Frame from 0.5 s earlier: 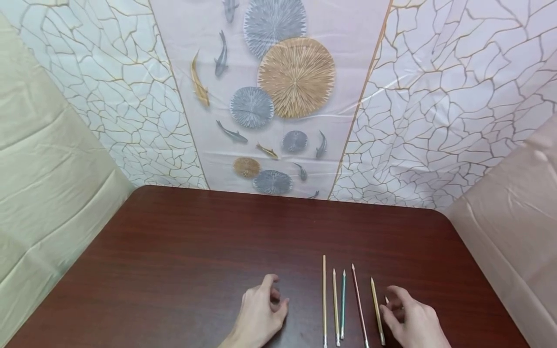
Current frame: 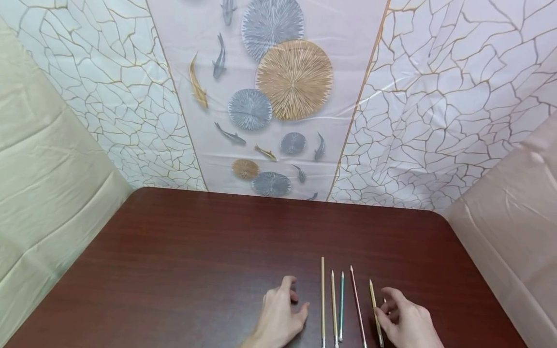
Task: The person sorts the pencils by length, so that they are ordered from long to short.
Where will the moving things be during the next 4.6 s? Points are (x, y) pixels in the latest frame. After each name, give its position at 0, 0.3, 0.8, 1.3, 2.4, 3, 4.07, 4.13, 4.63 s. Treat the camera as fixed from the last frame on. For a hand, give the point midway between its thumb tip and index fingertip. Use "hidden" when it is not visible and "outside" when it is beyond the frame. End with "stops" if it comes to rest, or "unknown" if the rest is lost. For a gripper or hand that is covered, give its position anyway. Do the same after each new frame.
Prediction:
long unsharpened yellow pencil: (323, 303) (323, 303) (323, 303) (323, 303) (322, 301) (318, 301) (311, 298) stops
left hand: (309, 291) (314, 291) (322, 290) (327, 290) (327, 298) (324, 299) (317, 293) stops
right hand: (383, 300) (380, 299) (379, 299) (379, 299) (377, 304) (372, 303) (363, 306) stops

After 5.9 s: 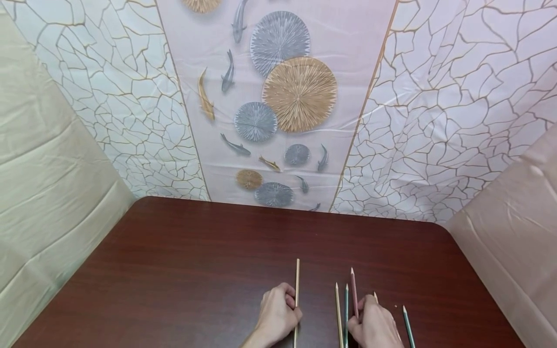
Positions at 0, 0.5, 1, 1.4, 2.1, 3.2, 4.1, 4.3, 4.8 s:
long unsharpened yellow pencil: (297, 304) (274, 302) (247, 301) (233, 301) (226, 300) stops
long dark pink pencil: (357, 312) (339, 307) (320, 303) (306, 303) (295, 305) (267, 304) (252, 303) (248, 303) (245, 302)
left hand: (302, 302) (279, 298) (253, 295) (240, 292) (233, 294) stops
right hand: (360, 314) (344, 307) (325, 305) (311, 305) (300, 305) (273, 304) (258, 301) (254, 301) (250, 300)

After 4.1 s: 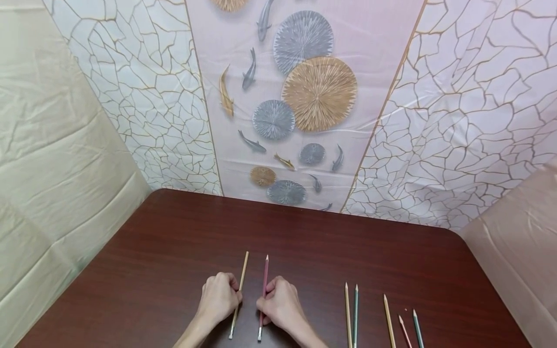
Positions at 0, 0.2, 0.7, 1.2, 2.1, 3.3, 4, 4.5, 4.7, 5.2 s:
right hand: (270, 296) (266, 295) (262, 294) (260, 296) (256, 297) (255, 297) (255, 297) (256, 298) stops

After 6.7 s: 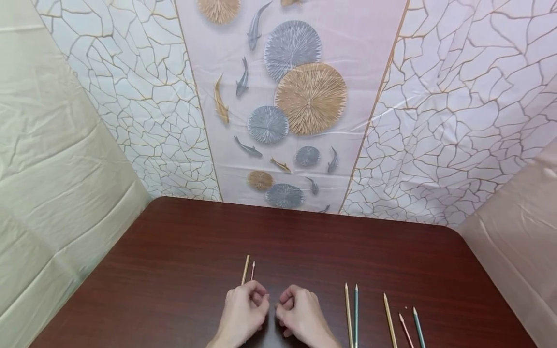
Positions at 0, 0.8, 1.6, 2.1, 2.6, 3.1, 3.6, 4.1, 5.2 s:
left hand: (273, 295) (299, 298) (325, 307) (331, 307) (340, 307) (344, 308) (348, 309) (351, 309) (354, 308)
right hand: (283, 305) (322, 302) (359, 302) (364, 305) (367, 308) (368, 309) stops

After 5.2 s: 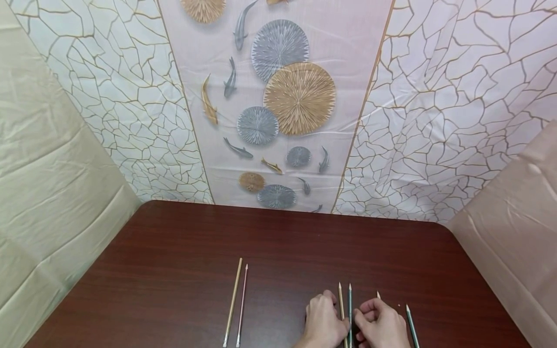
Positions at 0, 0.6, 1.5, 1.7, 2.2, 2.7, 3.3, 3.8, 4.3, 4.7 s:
sharpened yellow pencil: (343, 320) (344, 320) (341, 320) (340, 320) (335, 321) (332, 321) (329, 319) stops
left hand: (348, 308) (349, 309) (348, 314) (347, 313) (342, 313) (339, 314) (335, 312) stops

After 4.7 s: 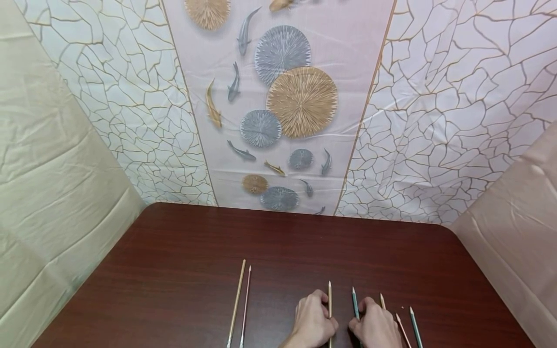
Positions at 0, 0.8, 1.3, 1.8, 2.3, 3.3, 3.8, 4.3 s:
sharpened yellow pencil: (331, 320) (319, 318) (310, 315) (299, 313) (289, 312) (274, 309) (266, 308) (261, 307)
longer teal pencil: (358, 322) (349, 318) (340, 313) (333, 312) (330, 312) stops
left hand: (336, 310) (325, 308) (316, 304) (305, 303) (295, 302) (280, 296) (272, 295) (267, 295)
right hand: (360, 316) (354, 312) (346, 309) (339, 310) (336, 311) stops

